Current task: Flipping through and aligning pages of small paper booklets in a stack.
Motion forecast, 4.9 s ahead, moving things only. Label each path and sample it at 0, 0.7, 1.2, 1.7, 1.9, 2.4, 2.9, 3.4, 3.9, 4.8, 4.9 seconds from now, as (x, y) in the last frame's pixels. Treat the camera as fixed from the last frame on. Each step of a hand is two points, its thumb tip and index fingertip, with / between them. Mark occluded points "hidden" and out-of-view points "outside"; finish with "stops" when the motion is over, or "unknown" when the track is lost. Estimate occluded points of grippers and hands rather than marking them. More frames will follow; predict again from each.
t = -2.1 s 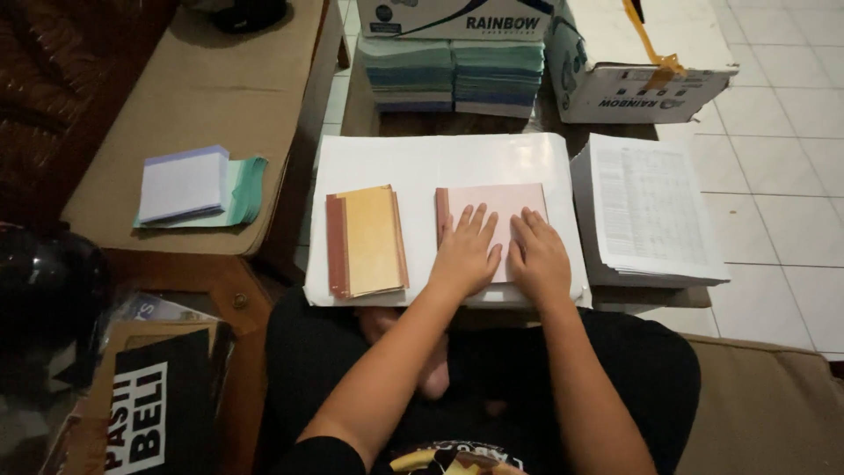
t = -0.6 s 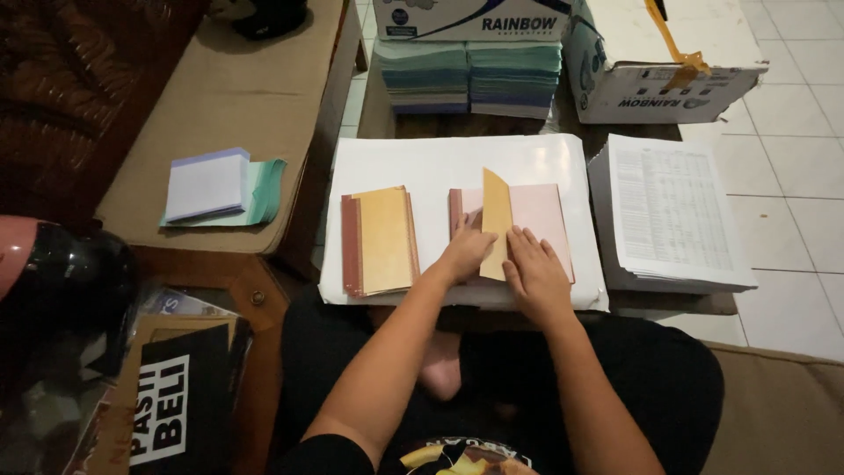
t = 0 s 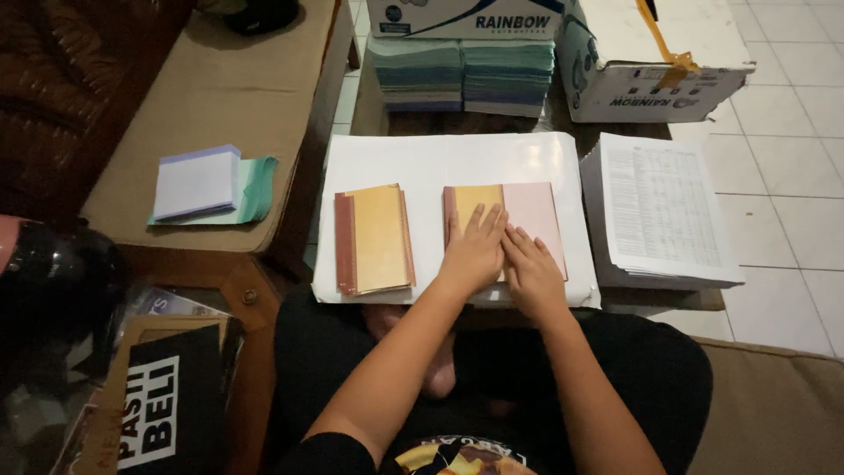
pink and yellow paper sheet: (475, 232) (474, 235) (474, 234) (478, 234) (475, 235) (476, 237) (479, 234) (478, 235) (477, 234) (376, 235) (376, 235)
left hand: (498, 247)/(509, 216) (494, 219)/(493, 187) (486, 216)/(486, 187) (489, 212)/(486, 185) (491, 210)/(487, 184) (502, 229)/(508, 204) (501, 206)/(497, 184) (499, 209)/(494, 183) (513, 276)/(516, 239) (447, 335)/(471, 327) (448, 368)/(464, 390)
right hand: (511, 261)/(499, 232) (512, 251)/(497, 222) (516, 262)/(503, 229) (506, 230)/(497, 201) (508, 253)/(502, 224) (508, 253)/(504, 223) (515, 255)/(500, 224) (515, 236)/(505, 208) (521, 241)/(515, 210) stops

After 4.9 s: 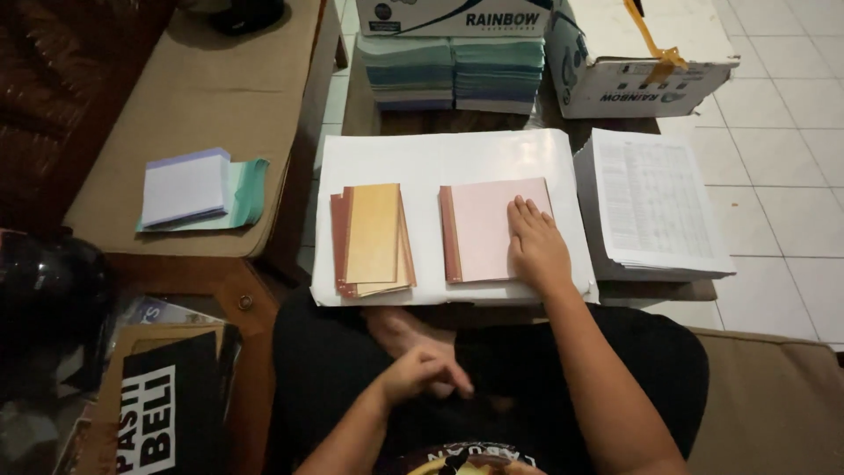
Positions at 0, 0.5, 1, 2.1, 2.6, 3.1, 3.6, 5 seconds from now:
pink and yellow paper sheet: (496, 231) (496, 231) (494, 232) (504, 218) (475, 227) stops
left hand: (448, 365)/(464, 387) (491, 341)/(493, 359) (505, 238)/(502, 210) (499, 221)/(501, 226) (485, 235)/(461, 182) (492, 235)/(488, 204) (497, 223)/(495, 195) (485, 210)/(484, 183)
right hand: (517, 234)/(511, 202) (516, 236)/(509, 203) (518, 236)/(522, 213) (508, 251)/(533, 212) (491, 260)/(498, 230) (502, 239)/(494, 208) (505, 237)/(496, 204) (510, 261)/(501, 228)

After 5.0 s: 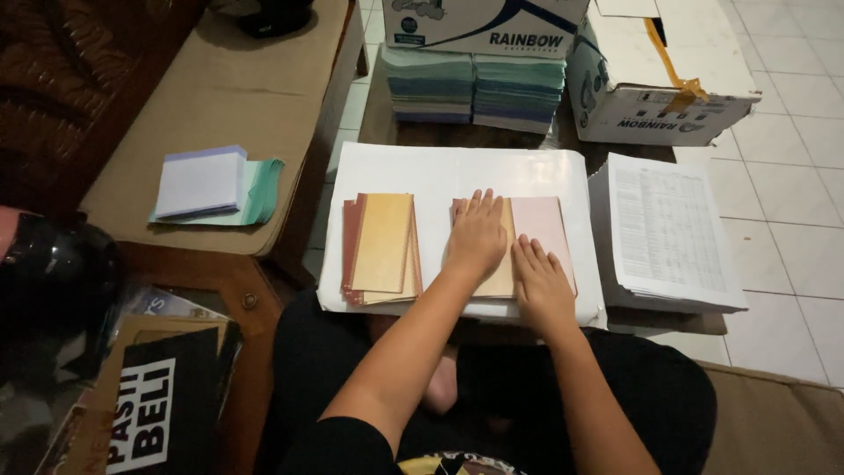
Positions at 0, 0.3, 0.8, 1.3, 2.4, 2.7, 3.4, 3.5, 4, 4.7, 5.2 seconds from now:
pink and yellow paper sheet: (483, 247) (483, 248) (483, 246) (483, 247) (483, 256) (480, 264) (391, 244) stops
left hand: (498, 227)/(499, 199) (512, 246)/(522, 223) (501, 223)/(495, 197) (499, 223)/(493, 197) (509, 338)/(519, 268) (490, 293)/(513, 273) (476, 302)/(468, 263) (502, 287)/(507, 264) (517, 259)/(515, 232) (517, 259)/(514, 234) (501, 235)/(504, 242)
right hand: (520, 279)/(513, 245) (519, 281)/(514, 245) (526, 279)/(509, 244) (514, 254)/(502, 221) (537, 259)/(521, 244) (537, 258)/(521, 244) (538, 263)/(521, 247) (536, 263)/(521, 246) (534, 260)/(522, 249) (556, 266)/(573, 247) (509, 288)/(516, 256)

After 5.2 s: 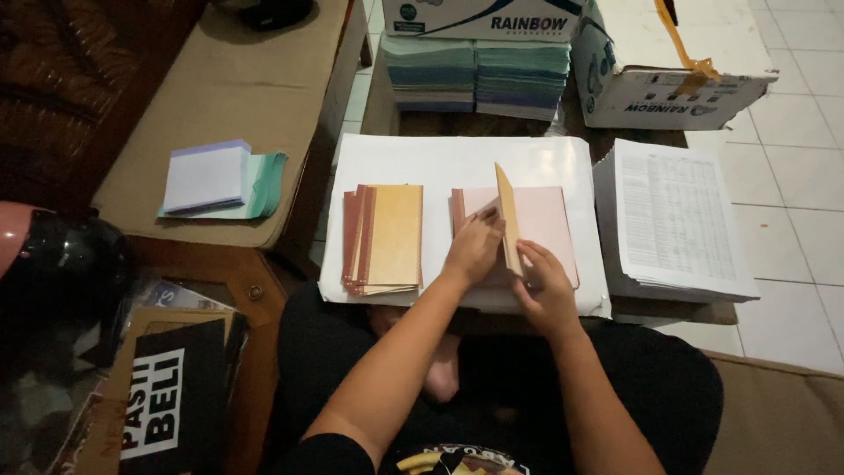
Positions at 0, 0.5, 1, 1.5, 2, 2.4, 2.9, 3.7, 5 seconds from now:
pink and yellow paper sheet: (505, 224) (500, 228) (484, 236) (481, 238) (483, 236) (477, 238) (481, 237) stops
left hand: (502, 223)/(506, 231) (501, 224)/(498, 240) (512, 234)/(500, 197) (505, 222)/(506, 194) (502, 223)/(495, 192) (500, 225)/(496, 192) (500, 223)/(496, 192) (500, 204)/(494, 179) (512, 210)/(511, 181)
right hand: (510, 277)/(518, 245) (508, 269)/(516, 237) (511, 265)/(509, 239) (532, 287)/(511, 251) (505, 217)/(499, 187) (524, 270)/(510, 233) (515, 225)/(518, 198) (523, 265)/(517, 231) (516, 230)/(519, 202)

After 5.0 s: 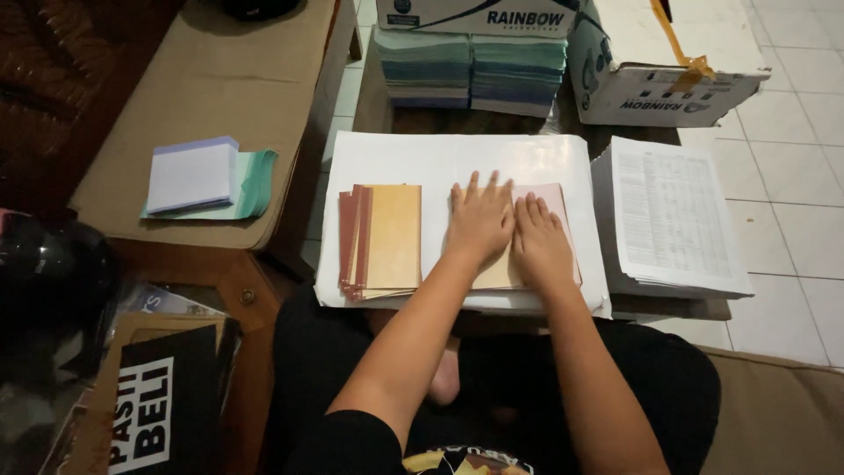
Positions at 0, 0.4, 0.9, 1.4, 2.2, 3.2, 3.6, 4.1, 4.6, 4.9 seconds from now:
pink and yellow paper sheet: (484, 239) (487, 239) (485, 236) (475, 253) (386, 238) stops
pink and yellow paper sheet: hidden hidden hidden (520, 236) (520, 236) (516, 244) (515, 243) (521, 238) (498, 241) (486, 246)
left hand: (510, 212)/(508, 181) (521, 211)/(515, 184) (516, 262)/(524, 235) (484, 296)/(500, 276) (495, 280)/(507, 258) (527, 267)/(522, 234) (529, 270)/(521, 236) (522, 274)/(519, 235) (485, 236)/(489, 210) (501, 253)/(500, 224)
right hand: (513, 231)/(517, 202) (519, 252)/(523, 223) (521, 250)/(524, 222) (515, 251)/(520, 227) (510, 255)/(522, 227) (550, 255)/(575, 237) (549, 254)/(573, 235) (541, 261)/(544, 233) (520, 270)/(511, 244) (528, 272)/(510, 244)

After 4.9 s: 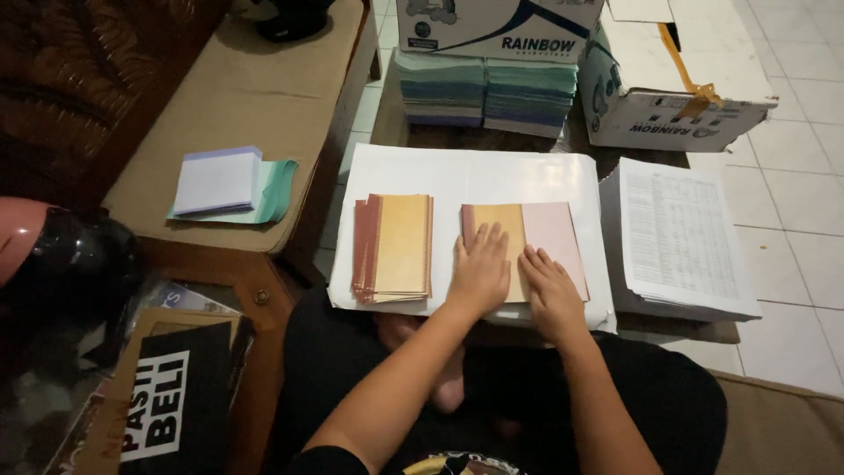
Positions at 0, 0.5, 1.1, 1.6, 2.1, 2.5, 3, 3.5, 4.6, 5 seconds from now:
left hand: (509, 263)/(508, 236) (512, 256)/(512, 230) (518, 234)/(523, 210) (503, 238)/(501, 205) (503, 234)/(501, 205) (525, 243)/(531, 219) (519, 234)/(518, 206) (512, 237)/(514, 206) (527, 247)/(535, 231) (525, 314)/(531, 264)
right hand: (535, 283)/(518, 255) (526, 268)/(515, 233) (531, 272)/(519, 235) (534, 288)/(515, 254) (521, 246)/(513, 216) (531, 282)/(528, 248) (527, 268)/(521, 236) (534, 292)/(521, 255) (535, 254)/(534, 225) (535, 254)/(536, 226)

